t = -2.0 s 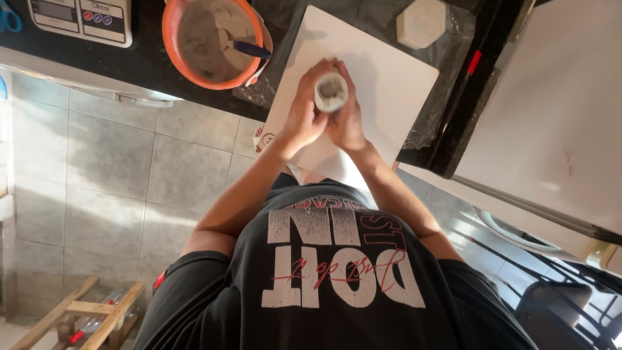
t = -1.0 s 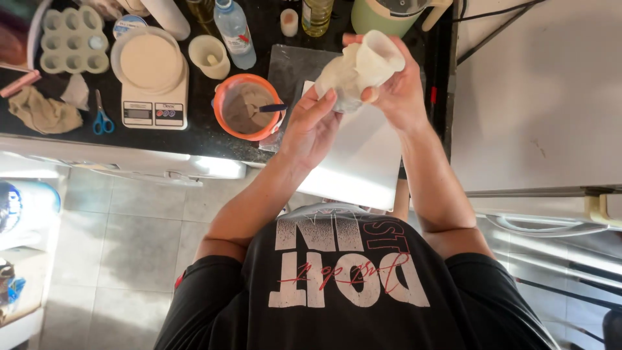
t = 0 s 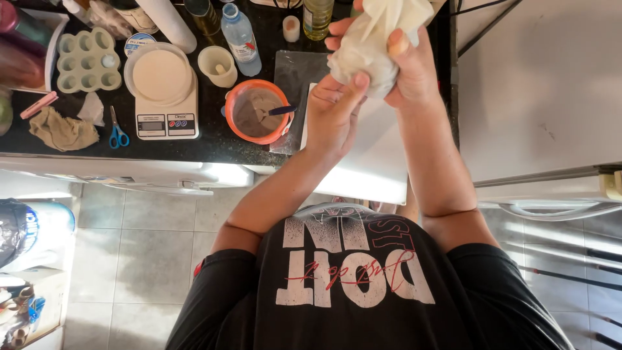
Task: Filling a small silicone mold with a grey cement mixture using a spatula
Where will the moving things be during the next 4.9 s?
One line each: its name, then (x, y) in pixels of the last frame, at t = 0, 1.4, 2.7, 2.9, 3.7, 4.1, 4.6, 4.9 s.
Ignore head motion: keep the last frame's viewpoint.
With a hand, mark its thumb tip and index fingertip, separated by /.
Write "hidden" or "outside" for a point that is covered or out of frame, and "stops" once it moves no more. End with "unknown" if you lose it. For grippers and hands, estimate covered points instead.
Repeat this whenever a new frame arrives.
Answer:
white silicone mold: (377, 44) (388, 52) (391, 58) (395, 55) (359, 110) (344, 118) (341, 125) (320, 132)
left hand: (362, 81)/(365, 55) (351, 63)/(367, 49) (365, 79)/(373, 50) (381, 89)/(372, 53) (367, 142)/(343, 100) (339, 110)/(343, 101) (334, 116)/(338, 110) (335, 132)/(317, 110)
right hand: (397, 41)/(357, 9) (389, 79)/(347, 14) (383, 71)/(365, 26) (387, 56)/(370, 28) (343, 118)/(360, 95) (338, 131)/(350, 102) (334, 134)/(348, 106) (344, 117)/(343, 89)

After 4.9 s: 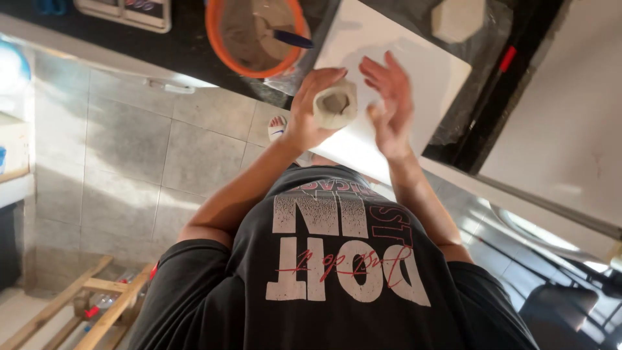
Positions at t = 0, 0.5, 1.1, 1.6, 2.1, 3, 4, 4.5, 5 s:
white silicone mold: (334, 105) (224, 104) (218, 106) (217, 46) (221, 38) (169, 73) (400, 77) (386, 73) (385, 77)
blue-handled spoon spatula: (286, 37) (261, 16) (302, 36) outside (293, 55) (295, 26) stops
left hand: (355, 108)/(340, 75) (248, 97)/(203, 66) (245, 104)/(199, 70) (244, 64)/(203, 18) (255, 62)/outside (212, 86)/(166, 41) (411, 100)/(415, 52) (395, 96)/(401, 50) (397, 93)/(396, 49)
right hand: (372, 108)/(388, 56) (246, 11)/(244, 8) (335, 28)/(322, 27) outside (321, 128)/(315, 100) (299, 29)/(297, 18) (380, 99)/(429, 63) (373, 88)/(408, 56) (426, 91)/(461, 69)

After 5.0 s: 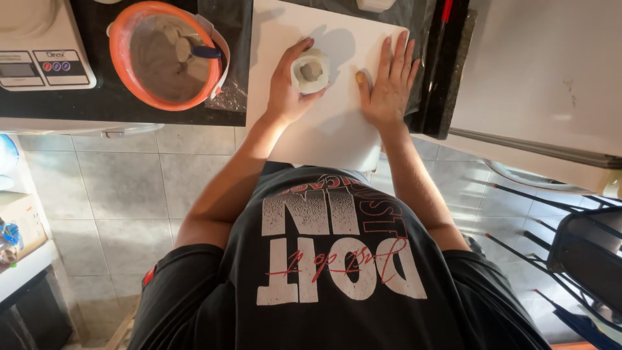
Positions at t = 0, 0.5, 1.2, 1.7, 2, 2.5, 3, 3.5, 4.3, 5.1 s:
white silicone mold: (310, 72) (308, 72) (305, 78) (302, 70) (303, 77) (306, 70) (305, 76) (303, 69) (281, 66) (275, 179)
left hand: (329, 83)/(309, 42) (331, 86)/(297, 36) (310, 67)/(311, 41) (296, 54)/(310, 36) (304, 64)/(310, 44) (314, 86)/(286, 47) (304, 66)/(306, 35) (302, 58)/(302, 32) (314, 115)/(292, 10) (321, 286)/(331, 227)
right hand: (360, 72)/(389, 39) (345, 82)/(386, 37) (295, 93)/(317, 48) (287, 84)/(313, 41) (287, 91)/(312, 45) (303, 92)/(308, 24) (289, 93)/(314, 38) (289, 84)/(306, 36) (366, 66)/(349, 68) (332, 171)/(297, 125)

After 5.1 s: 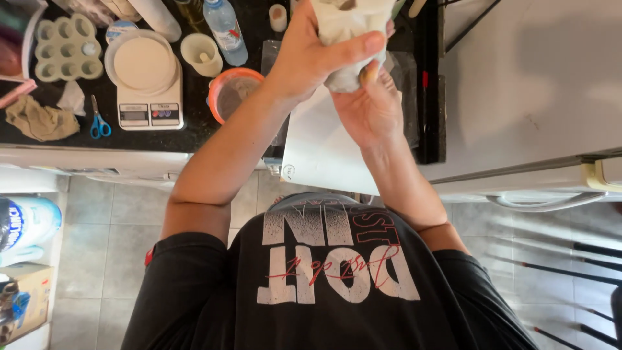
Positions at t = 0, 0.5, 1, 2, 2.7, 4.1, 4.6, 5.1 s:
white silicone mold: (352, 39) (353, 36) (363, 33) (319, 52) (210, 146) (218, 84) (214, 81) (201, 92)
blue-handled spoon spatula: hidden hidden hidden hidden (257, 88) (237, 52) (233, 60) (300, 36)
left hand: (383, 43)/(384, 23) (383, 52)/(383, 17) (406, 48)/(379, 31) (352, 82)/(309, 26) (229, 145)/(201, 126) (235, 95)/(193, 67) (235, 88)/(190, 65) (223, 105)/(180, 75)
right hand: (375, 64)/(356, 40) (380, 65)/(362, 34) (367, 68)/(359, 49) (334, 89)/(326, 55) (243, 81)/(242, 78) (215, 11)/(227, 27) (194, 50)/(198, 43) (317, 6)/(311, 34)

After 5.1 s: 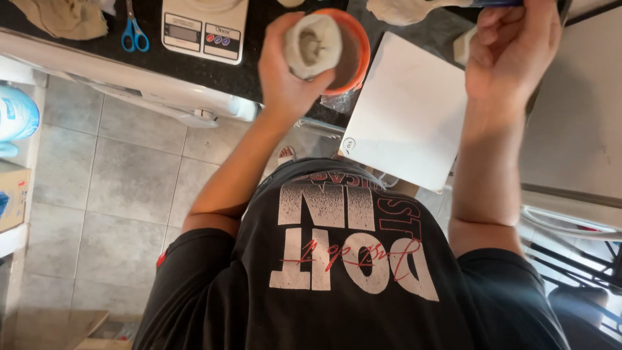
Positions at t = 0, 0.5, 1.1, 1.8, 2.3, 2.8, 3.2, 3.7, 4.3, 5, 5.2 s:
white silicone mold: (313, 46) (294, 93) (305, 61) (333, 41) (292, 44) (395, 121) (449, 103) (439, 90) (438, 91) (442, 96) (445, 100)
blue-handled spoon spatula: (452, 4) (340, 60) (433, 25) (399, 83) (425, 15) (352, 47) stops
left hand: (330, 67)/(300, 17) (313, 107)/(291, 72) (312, 78)/(288, 39) (349, 63)/(313, 14) (311, 65)/(273, 21) (406, 137)/(395, 98) (451, 96)/(454, 80) (448, 95)/(442, 69) (435, 89)/(439, 71) (441, 106)/(445, 77) (441, 102)/(449, 77)
right hand: outside/(500, 20) (345, 52)/(342, 52) (498, 10)/(471, 17) (422, 144)/(417, 118) (491, 16)/(470, 16) (434, 133)/(434, 100) (434, 110)/(458, 79) (415, 95)/(450, 60) (426, 91)/(448, 66) (429, 104)/(452, 72) (433, 107)/(458, 72)

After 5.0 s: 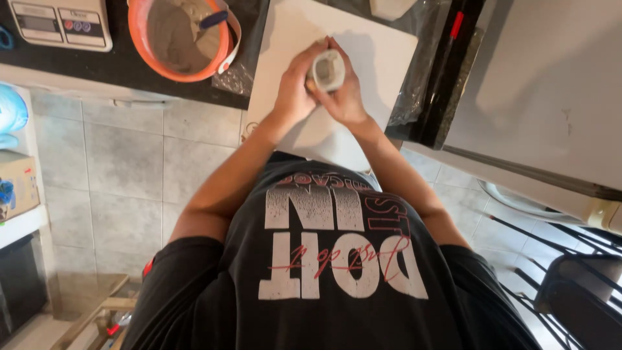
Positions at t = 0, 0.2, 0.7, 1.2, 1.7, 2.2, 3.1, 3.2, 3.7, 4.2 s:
left hand: (336, 81)/(326, 48) (332, 78)/(327, 47) (335, 78)/(320, 39) (325, 86)/(318, 42) (328, 83)/(320, 46) (326, 80)/(319, 45) (330, 85)/(320, 48) (333, 87)/(320, 47) (335, 84)/(318, 45) (324, 67)/(322, 42)
right hand: (308, 83)/(333, 40) (307, 88)/(335, 41) (308, 78)/(336, 36) (310, 83)/(324, 43) (310, 84)/(331, 43) (308, 83)/(326, 38) (370, 146)/(378, 156) (374, 139)/(388, 147) (302, 85)/(330, 42) (306, 85)/(336, 43)

